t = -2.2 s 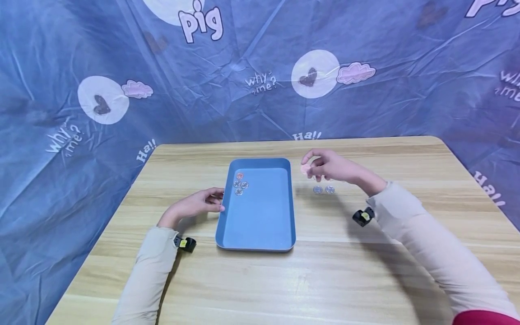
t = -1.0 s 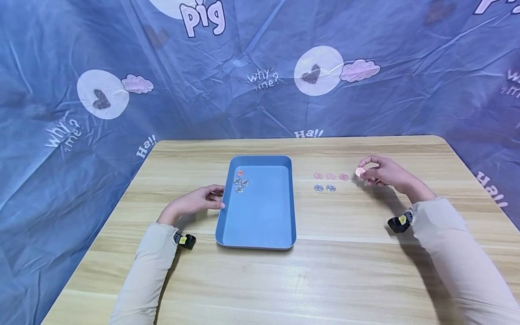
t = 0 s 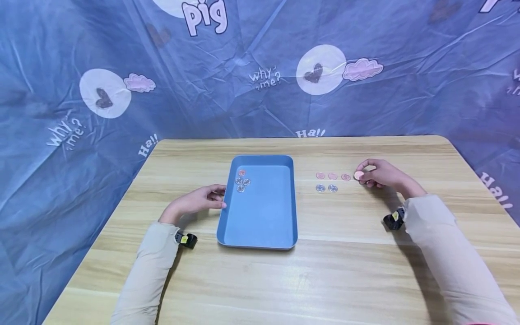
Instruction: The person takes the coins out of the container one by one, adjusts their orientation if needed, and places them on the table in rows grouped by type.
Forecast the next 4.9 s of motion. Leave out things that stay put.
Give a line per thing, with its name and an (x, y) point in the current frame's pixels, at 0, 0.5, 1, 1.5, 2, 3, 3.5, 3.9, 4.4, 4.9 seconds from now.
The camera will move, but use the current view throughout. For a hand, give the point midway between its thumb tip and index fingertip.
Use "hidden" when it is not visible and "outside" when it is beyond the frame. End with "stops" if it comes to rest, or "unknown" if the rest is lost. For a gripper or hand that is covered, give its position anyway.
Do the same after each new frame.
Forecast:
right hand: (366, 176) (364, 176) (364, 176) (366, 174) (370, 161) (299, 151) (271, 153) (257, 158) (249, 162) (248, 170)

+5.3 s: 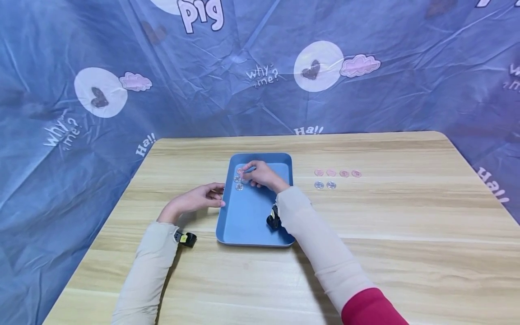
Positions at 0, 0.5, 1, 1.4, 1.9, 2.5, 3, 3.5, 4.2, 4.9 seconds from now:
right hand: (245, 174) (245, 179) (246, 180) (244, 183) (243, 187) (243, 188) (243, 190) (245, 192) stops

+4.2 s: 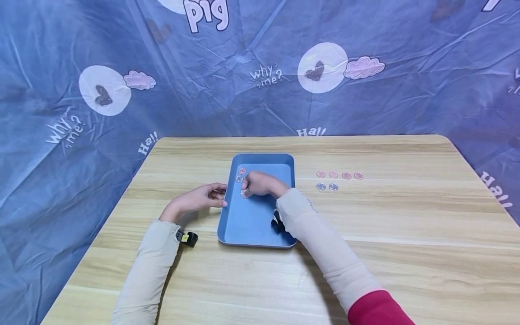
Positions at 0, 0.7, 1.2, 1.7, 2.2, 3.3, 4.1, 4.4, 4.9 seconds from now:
silver coin: (245, 192) (244, 193) (245, 194) (247, 193) (248, 192) (246, 181) (285, 168) (307, 165) (341, 172)
right hand: (247, 195) (248, 195) (250, 196) (252, 195) (251, 193) (250, 180) (290, 168) (314, 166) (348, 173)

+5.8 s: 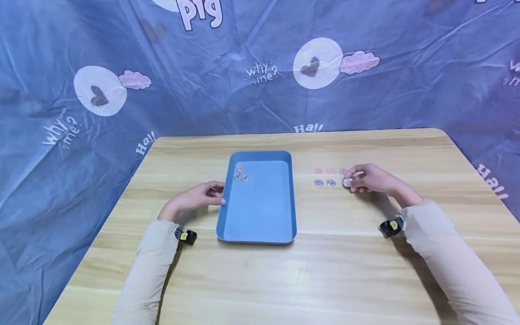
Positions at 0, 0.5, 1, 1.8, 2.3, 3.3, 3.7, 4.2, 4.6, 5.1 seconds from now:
right hand: (355, 184) (352, 184) (351, 184) (357, 159) (323, 145) (252, 157) (249, 164) (246, 173) (247, 176) (248, 179)

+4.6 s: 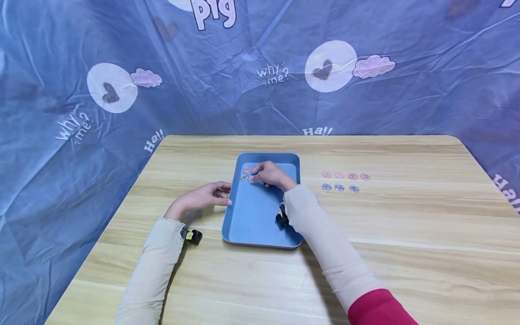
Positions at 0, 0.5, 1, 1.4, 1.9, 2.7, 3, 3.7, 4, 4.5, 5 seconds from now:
silver coin: (252, 180) (253, 181) (253, 183) (254, 183) (256, 184) (252, 173) (261, 167) (296, 153) (317, 154) (344, 166) (368, 181)
right hand: (255, 178) (255, 181) (257, 186) (258, 184) (260, 184) (256, 173) (265, 167) (301, 154) (323, 154) (350, 168) (376, 182)

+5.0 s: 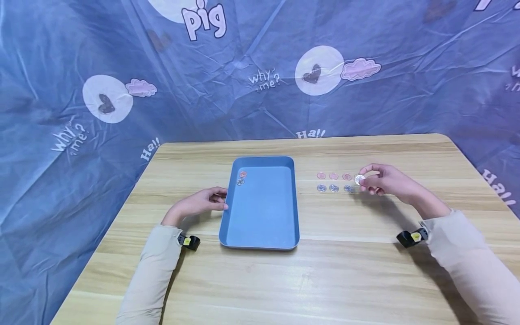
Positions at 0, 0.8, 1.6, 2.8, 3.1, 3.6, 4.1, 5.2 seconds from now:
right hand: (368, 180) (374, 187) (370, 191) (365, 150) (340, 147) (298, 149) (264, 156) (247, 172)

